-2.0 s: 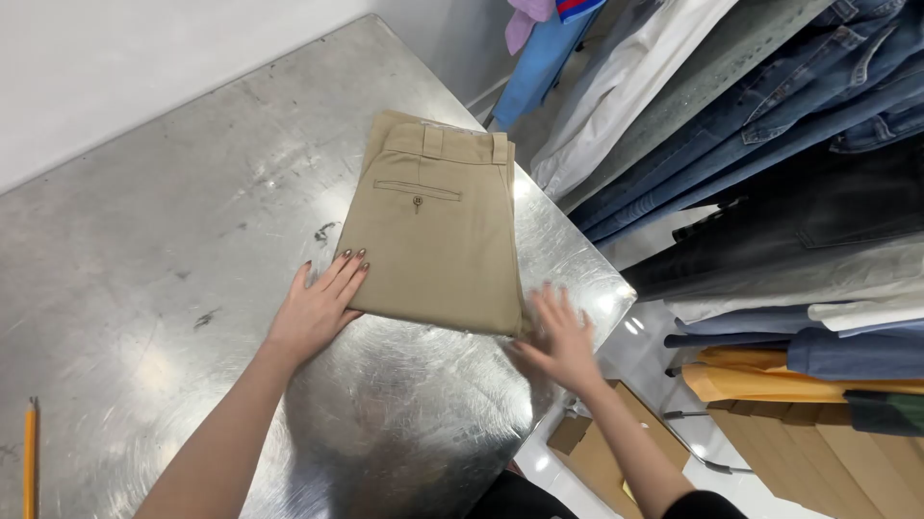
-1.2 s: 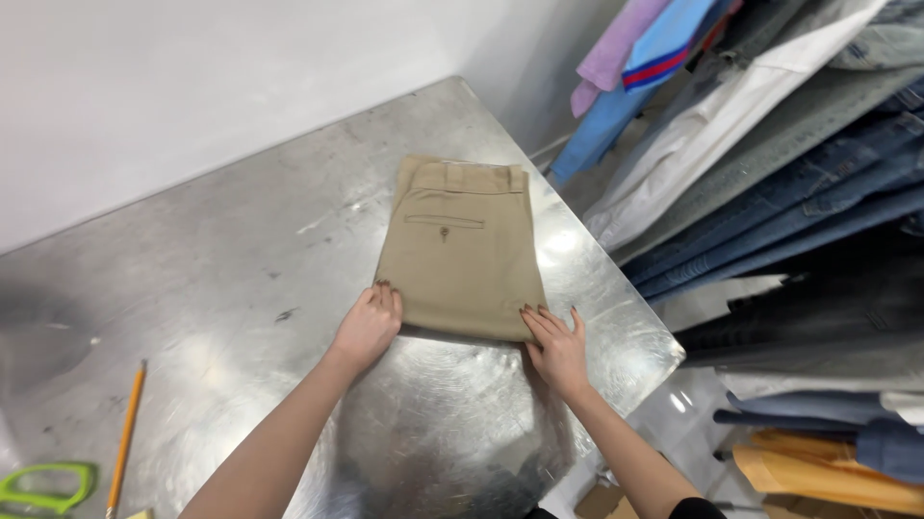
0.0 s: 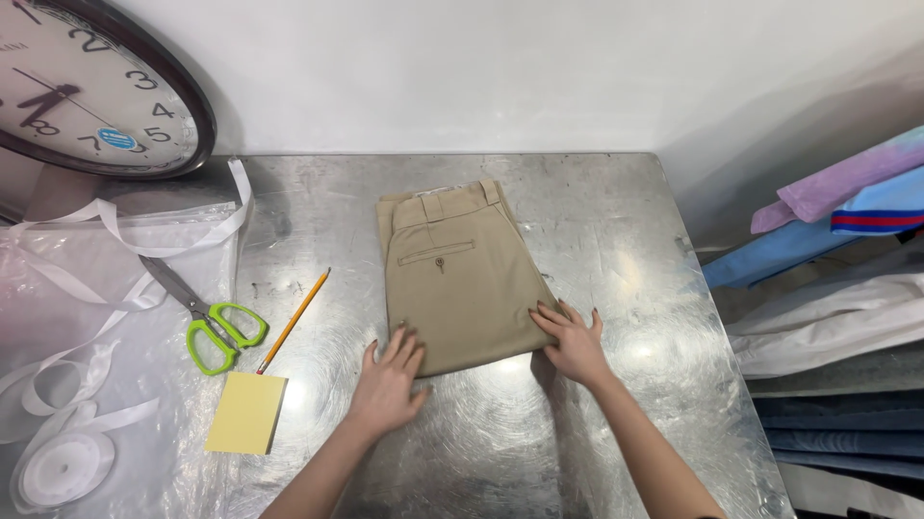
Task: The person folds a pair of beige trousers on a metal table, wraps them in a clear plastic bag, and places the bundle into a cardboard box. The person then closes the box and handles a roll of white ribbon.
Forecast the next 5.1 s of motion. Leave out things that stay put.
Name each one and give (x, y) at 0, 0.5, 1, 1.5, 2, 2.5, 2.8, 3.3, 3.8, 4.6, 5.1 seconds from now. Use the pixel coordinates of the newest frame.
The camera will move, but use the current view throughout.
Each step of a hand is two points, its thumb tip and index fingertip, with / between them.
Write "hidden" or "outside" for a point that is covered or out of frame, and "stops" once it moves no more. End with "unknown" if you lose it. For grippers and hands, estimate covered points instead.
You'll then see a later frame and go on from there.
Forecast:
beige trousers: (459, 283) (463, 271) (441, 237) stops
clear plastic bag: (108, 368) (108, 368) (108, 368) (108, 368) (108, 368) (108, 368) (108, 368) (117, 393) (114, 392) (159, 402) (132, 419)
roll of white ribbon: (64, 469) (64, 469) (64, 469) (64, 469) (64, 469) (64, 469) (64, 469) (64, 469) (64, 469) outside outside
left hand: (434, 389)/(423, 348) (460, 359)/(450, 312) (426, 312)/(418, 274) (398, 341)/(381, 315) outside/(160, 497) outside outside outside outside (163, 445)/(148, 419) (239, 349)/(234, 320)
right hand: (548, 345)/(531, 312) (479, 344)/(490, 303) (439, 293)/(455, 259) (442, 303)/(451, 267) (217, 482)/(179, 437) (186, 515)/(157, 486) (189, 506)/(160, 481) (189, 474)/(175, 470) (185, 470)/(189, 469) (207, 469)/(215, 476) (190, 461)/(198, 473)

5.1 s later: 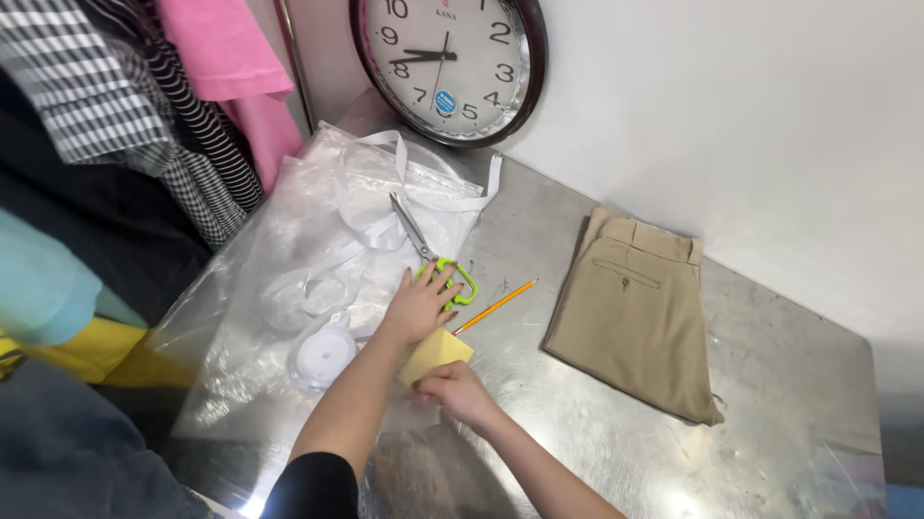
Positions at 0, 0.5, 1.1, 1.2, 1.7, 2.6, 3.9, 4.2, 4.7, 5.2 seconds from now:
clear plastic bag: (354, 317) (387, 327) (395, 348) (399, 354) (388, 353) (429, 372) (528, 366) (522, 364) (539, 374) (581, 390)
roll of white ribbon: (323, 355) (323, 355) (323, 355) (427, 384) (402, 384) (351, 348) (351, 348) (442, 402) (353, 394) (352, 361)
green-handled scissors: (430, 259) (407, 243) (397, 235) (397, 235) (397, 235) (417, 240) (388, 236) (385, 248) stops
left hand: (456, 311)/(461, 284) (437, 291)/(439, 267) (445, 328)/(434, 289) (466, 372)/(450, 326) (432, 379)/(422, 336) (458, 306)/(464, 281) (409, 297)/(415, 282) (489, 428)/(480, 373) (402, 382)/(388, 354) (395, 370)/(387, 326)
right hand: (419, 386)/(425, 401) (497, 368)/(479, 369) (557, 332)/(529, 346) (555, 353)/(547, 352) (536, 402)/(527, 413) (542, 393)/(567, 421) (655, 366)/(649, 378) (647, 368)/(644, 382) (664, 381)/(659, 388) (722, 419)/(715, 423)

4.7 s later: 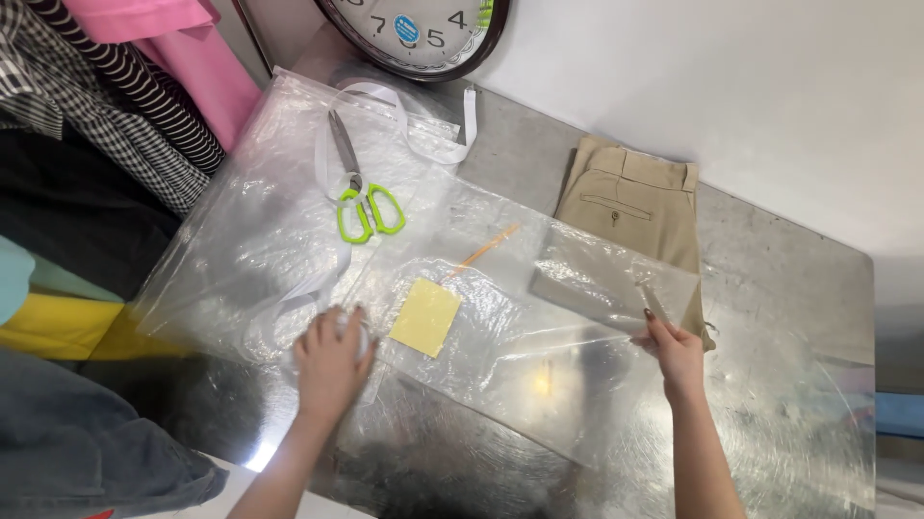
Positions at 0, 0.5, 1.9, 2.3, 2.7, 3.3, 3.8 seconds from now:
clear plastic bag: (527, 317) (571, 331) (748, 430) (786, 422) (767, 416) (794, 390) (831, 389)
roll of white ribbon: (329, 353) (321, 322) hidden hidden hidden hidden hidden
left hand: (377, 338)/(361, 312) (366, 328)/(352, 283) (652, 443)/(649, 461) (701, 413)/(675, 412) (679, 408)/(659, 407) (733, 416)/(722, 436) (721, 363)/(739, 331)
right hand: (648, 316)/(644, 323) (708, 349)/(701, 353) (917, 360)/outside (840, 457)/(891, 462) (830, 484)/(871, 504) (909, 443)/outside (796, 418)/(825, 408)

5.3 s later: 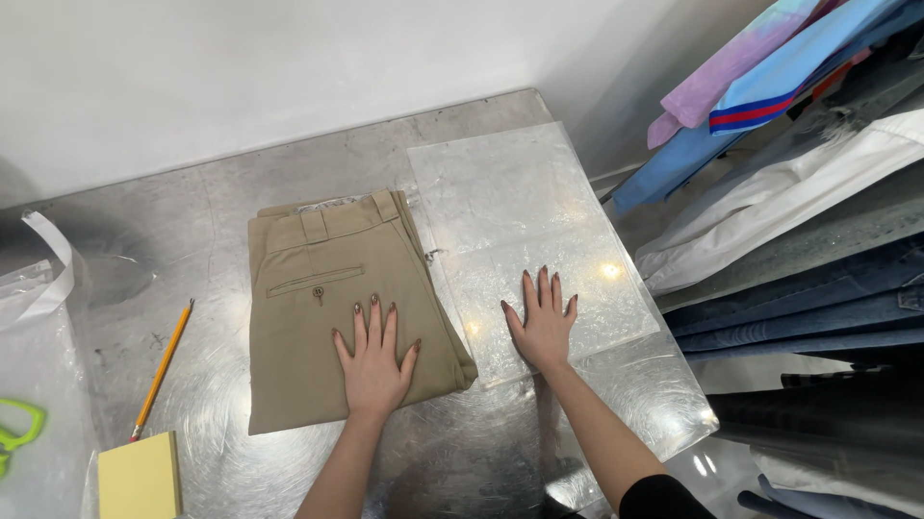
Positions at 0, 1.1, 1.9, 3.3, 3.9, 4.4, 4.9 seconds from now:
beige trousers: (351, 317) (347, 316) (347, 314) (339, 360) (362, 340) (359, 329) (356, 331)
left hand: (416, 343)/(393, 309) (327, 359)/(291, 327) (325, 364)/(292, 332) (226, 487)/(244, 480) (240, 343)/(246, 331) (247, 329)/(246, 325) (303, 346)/(283, 311)
right hand: (503, 304)/(524, 275) (353, 355)/(362, 310) (349, 373)/(357, 328) (441, 410)/(422, 399) (395, 296)/(391, 280) (383, 268)/(379, 239) (315, 335)/(312, 299)

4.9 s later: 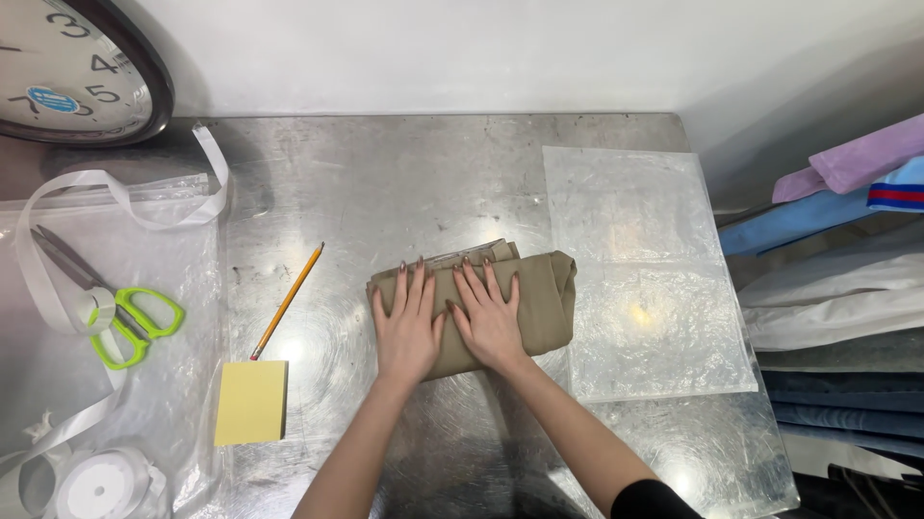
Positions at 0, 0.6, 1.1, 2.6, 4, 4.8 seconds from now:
left hand: (443, 314)/(432, 277) (437, 318)/(421, 281) (435, 319)/(417, 282) (469, 291)/(462, 261) (448, 277)/(432, 266) (452, 307)/(434, 270)
right hand: (451, 306)/(455, 271) (521, 294)/(534, 260) (512, 293)/(532, 258) (506, 270)/(508, 265) (462, 295)/(476, 258) (534, 280)/(561, 251)

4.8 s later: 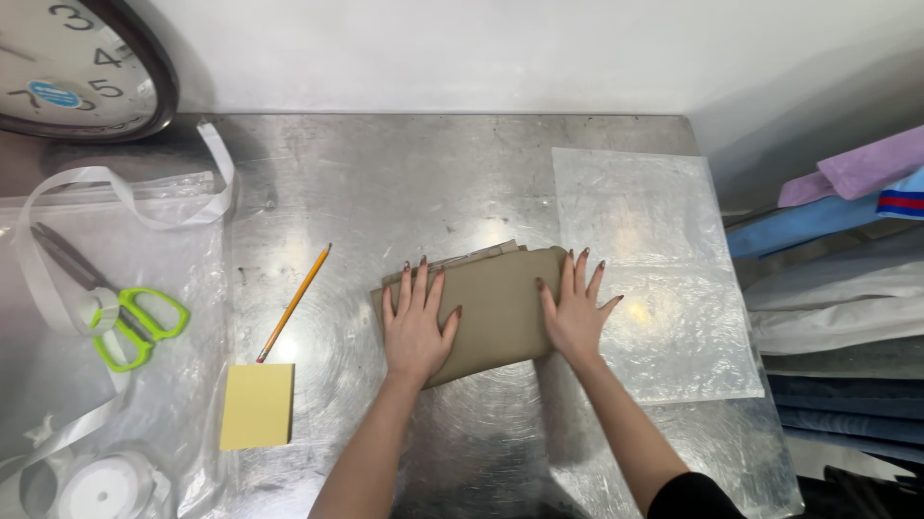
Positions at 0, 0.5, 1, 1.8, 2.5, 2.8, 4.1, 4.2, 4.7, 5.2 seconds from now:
beige trousers: (476, 313) (471, 313) (421, 297) (393, 290) stops
left hand: (459, 309)/(440, 272) (484, 382)/(472, 311) (428, 365)/(411, 300) (385, 317)/(352, 280) (398, 319)/(364, 282) (560, 380)/(555, 338) (593, 398)/(603, 385) (592, 397)/(602, 384) (589, 392)/(598, 378) (593, 394)/(590, 381)
right hand: (542, 283)/(569, 254) (509, 315)/(524, 275) (452, 293)/(463, 250) (397, 301)/(400, 261) (598, 328)/(606, 296) (688, 403)/(700, 369) (654, 407)/(646, 384) (653, 405)/(645, 384) (644, 398)/(641, 383) (635, 393)/(631, 391)

